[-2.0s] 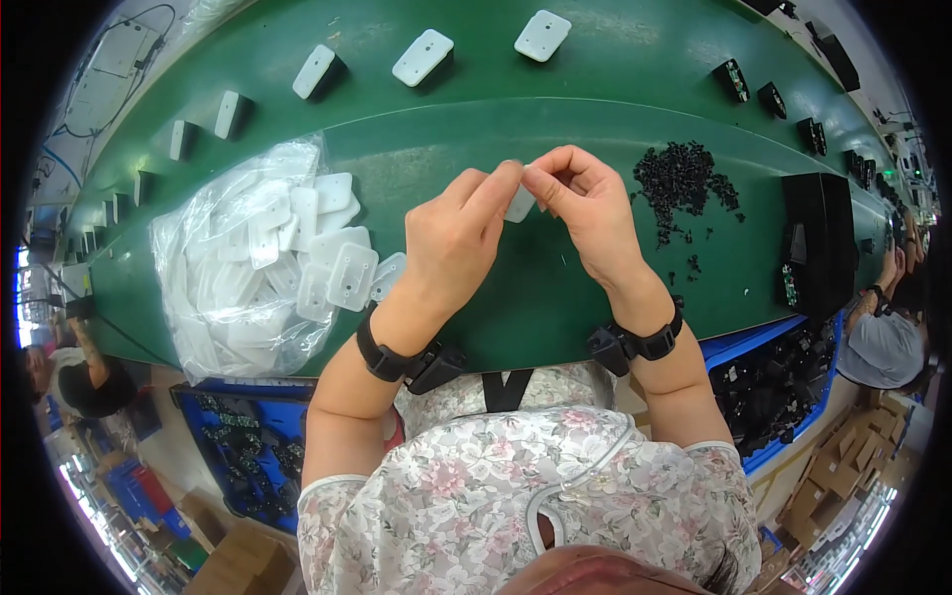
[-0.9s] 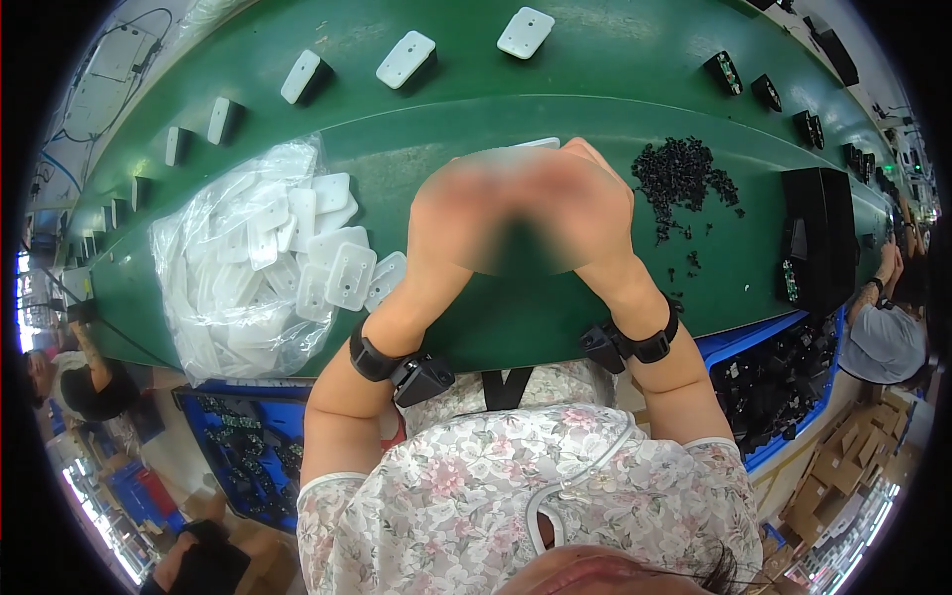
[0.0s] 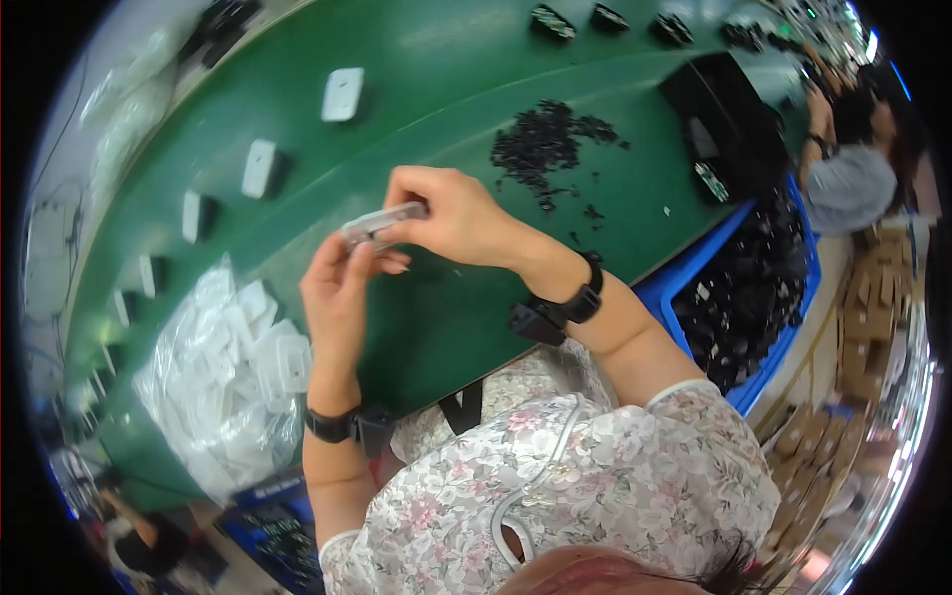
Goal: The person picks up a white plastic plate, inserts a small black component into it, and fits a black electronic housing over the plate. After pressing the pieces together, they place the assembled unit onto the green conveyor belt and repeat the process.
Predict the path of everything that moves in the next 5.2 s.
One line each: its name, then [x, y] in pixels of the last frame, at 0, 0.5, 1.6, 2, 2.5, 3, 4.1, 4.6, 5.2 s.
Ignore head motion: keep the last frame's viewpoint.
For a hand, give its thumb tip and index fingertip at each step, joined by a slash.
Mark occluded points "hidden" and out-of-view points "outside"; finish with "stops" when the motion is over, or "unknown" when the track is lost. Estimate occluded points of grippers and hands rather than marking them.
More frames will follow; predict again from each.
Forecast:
white plastic plate: [384, 222] [343, 252] [386, 240] [388, 230] [391, 216] [394, 201] [355, 89] stops
black electronic housing: [699, 140] hidden [515, 120] [378, 246] [380, 246] [404, 220] [375, 95] stops
small black component: [370, 235] [339, 242] hidden hidden hidden hidden hidden hidden hidden
left hand: [368, 240]/[377, 226] [311, 227]/[313, 223] [373, 263]/[364, 226] [353, 270]/[367, 228] [376, 281]/[378, 235] [382, 204]/[376, 194] [332, 89]/[319, 104] [279, 322]/[260, 318] [304, 337]/[280, 334]
right hand: [382, 232]/[399, 214] [663, 140]/[689, 127] [536, 128]/[533, 97] [414, 240]/[386, 218] [419, 240]/[387, 220] [400, 193]/[391, 169] [513, 125]/[526, 119] [509, 87]/[516, 86] [476, 96]/[467, 87]

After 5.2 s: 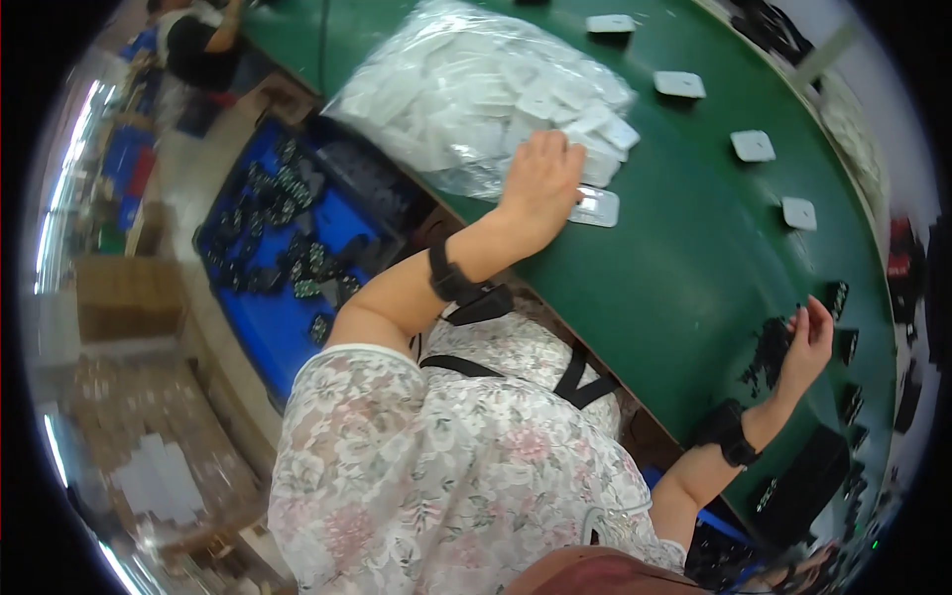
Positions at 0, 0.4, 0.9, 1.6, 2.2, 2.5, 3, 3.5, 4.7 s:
white plastic plate: [574, 186] [569, 181] [753, 233] [736, 269] [749, 263] [752, 265] [747, 278] [717, 242] hidden
black electronic housing: [836, 299] [836, 299] [836, 299] [836, 299] [836, 299] [836, 299] [836, 299] [836, 299] [729, 258]
small black component: [799, 305] [793, 294] [777, 285] [741, 266] [734, 265] [735, 268] [722, 247] [710, 228] hidden
left hand: [572, 187]/[575, 161] [580, 183]/[580, 153] [746, 240]/[759, 216] [723, 263]/[725, 264] [725, 270]/[728, 261] [732, 266]/[732, 265] [731, 272]/[731, 271] [708, 205]/[709, 210] [701, 235]/[733, 232]
right hand: [804, 306]/[807, 296] [798, 296]/[801, 285] [798, 269]/[806, 261] [745, 277]/[754, 274] [741, 280]/[750, 283] [739, 279]/[742, 285] [737, 284]/[752, 283] [801, 258]/[808, 257] [729, 277]/[749, 253]

